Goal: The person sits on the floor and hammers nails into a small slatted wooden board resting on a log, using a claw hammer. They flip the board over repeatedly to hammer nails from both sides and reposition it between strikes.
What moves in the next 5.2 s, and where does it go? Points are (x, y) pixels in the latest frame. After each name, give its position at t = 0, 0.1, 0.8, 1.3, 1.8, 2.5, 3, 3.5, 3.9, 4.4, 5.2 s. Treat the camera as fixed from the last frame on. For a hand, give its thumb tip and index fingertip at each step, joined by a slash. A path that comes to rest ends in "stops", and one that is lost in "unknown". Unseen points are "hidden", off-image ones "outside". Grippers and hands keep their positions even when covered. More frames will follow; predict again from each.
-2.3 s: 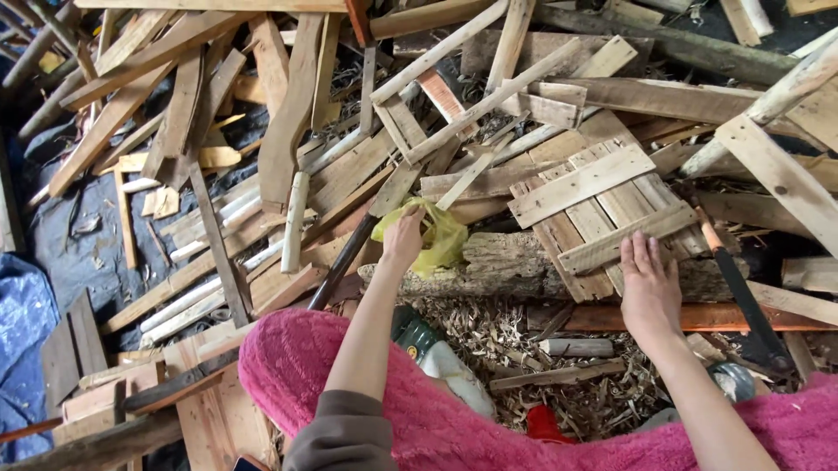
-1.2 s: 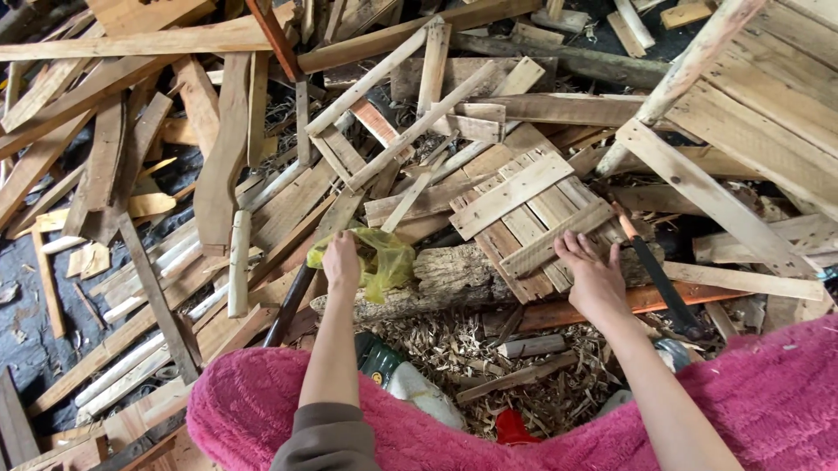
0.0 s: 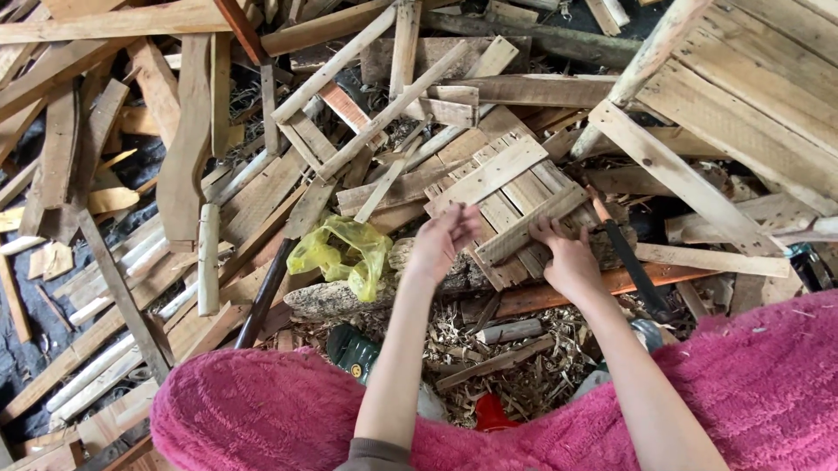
claw hammer with black grip: (621, 249) (621, 249) (621, 249) (621, 249) (623, 245) (625, 240) (622, 298) (554, 330) (559, 330) (546, 336) (544, 329)
left hand: (455, 204)/(465, 202) (496, 219)/(496, 215) (510, 230)/(508, 226) (510, 231)/(507, 225) (513, 232)/(510, 228) (517, 231)/(513, 226) (517, 232)/(514, 222) (509, 232)/(507, 225) stops
right hand: (556, 260)/(530, 228) (554, 263)/(530, 228) (541, 265)/(521, 228) (541, 262)/(525, 233) (598, 237)/(596, 209) (616, 250)/(627, 233) (602, 287)/(600, 282) (537, 275)/(537, 226) (539, 278)/(539, 234) (530, 280)/(527, 239) (526, 275)/(526, 244)

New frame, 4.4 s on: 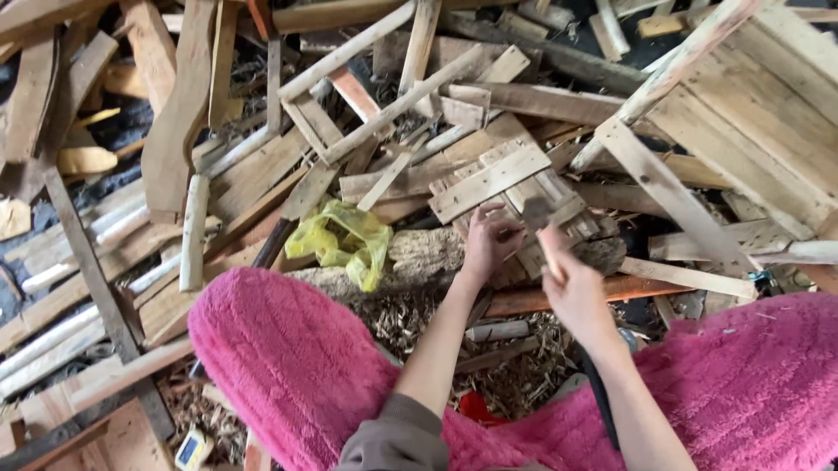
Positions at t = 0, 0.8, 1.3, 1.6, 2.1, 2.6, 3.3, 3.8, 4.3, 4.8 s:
left hand: (524, 235)/(519, 229) (523, 235)/(517, 228) (527, 233)/(512, 232) (525, 233)/(514, 234) (522, 233)/(512, 235) (525, 227)/(515, 229) (512, 240)/(508, 223) (507, 236)/(468, 180) (509, 237)/(465, 185) (511, 238)/(469, 193)

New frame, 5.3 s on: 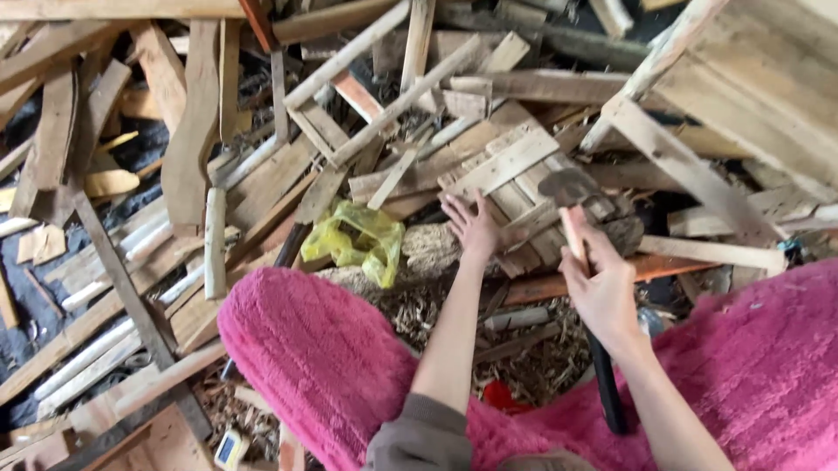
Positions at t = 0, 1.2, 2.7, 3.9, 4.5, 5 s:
claw hammer with black grip: (589, 294) (587, 298) (587, 298) (569, 300) stops
left hand: (524, 238)/(475, 192) (538, 223)/(523, 217) (536, 217)/(526, 215) (531, 235)/(524, 204) stops
right hand: (567, 250)/(568, 220) (567, 252)/(565, 228) (566, 251)/(567, 224) (553, 260)/(554, 240) (557, 260)/(557, 237) (550, 262)/(550, 241)

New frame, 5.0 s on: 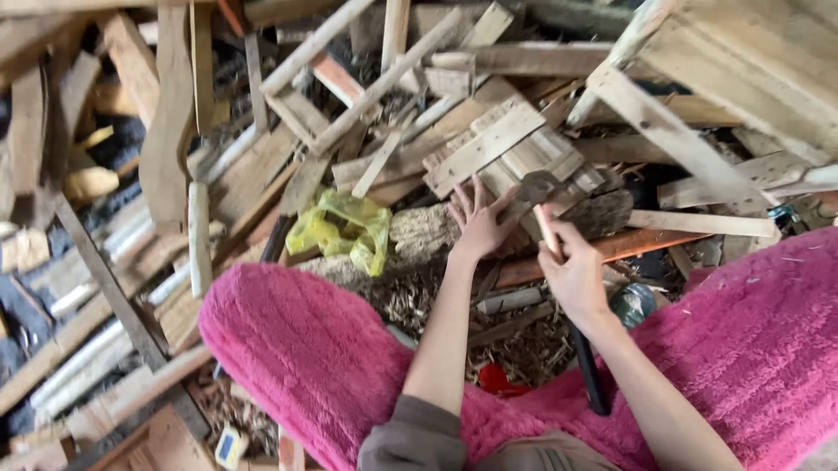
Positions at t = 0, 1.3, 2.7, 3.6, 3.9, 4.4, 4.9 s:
right hand: (541, 249)/(540, 228) (547, 240)/(549, 223) (545, 242)/(550, 229) (546, 241)/(552, 226) (537, 253)/(543, 234) (541, 242)/(549, 220) (557, 242)/(581, 215)

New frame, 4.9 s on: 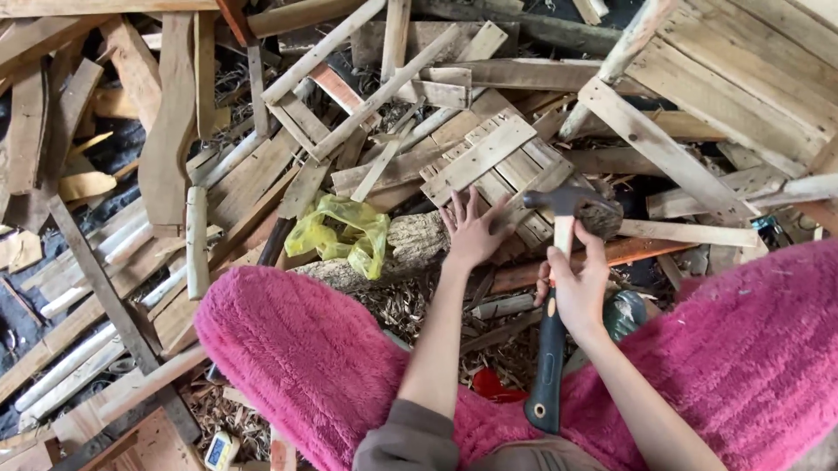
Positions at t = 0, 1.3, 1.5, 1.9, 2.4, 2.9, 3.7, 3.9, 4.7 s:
right hand: (554, 248)/(578, 222) (556, 250)/(577, 237) (565, 252)/(591, 239) (565, 245)/(586, 220) (551, 249)/(560, 231) (535, 257)/(540, 234) (549, 248)/(557, 231) (541, 255)/(548, 236) (536, 253)/(540, 238)

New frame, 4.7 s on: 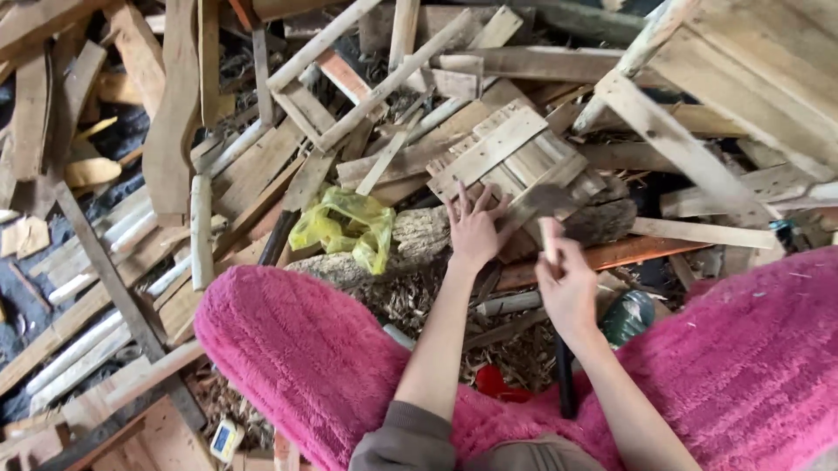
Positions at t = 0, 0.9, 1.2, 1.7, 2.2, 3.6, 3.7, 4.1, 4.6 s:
claw hammer with black grip: (559, 294) (570, 290) (559, 292) (559, 292) (560, 293) (563, 279) (567, 274) (593, 287) (544, 281)
left hand: (518, 229)/(510, 198) (518, 242)/(509, 203) (519, 237)/(510, 202) (519, 239)/(512, 201) (517, 242)/(510, 204) (520, 226)/(515, 191) (524, 233)/(515, 200) (513, 250)/(529, 201) (465, 161)/(466, 157)
right hand: (546, 256)/(549, 242) (563, 249)/(567, 236) (542, 256)/(547, 238) (546, 252)/(551, 233) (553, 252)/(557, 237) (548, 246)/(555, 229) (555, 248)/(566, 229) (603, 249)/(629, 225) (576, 257)/(614, 238)

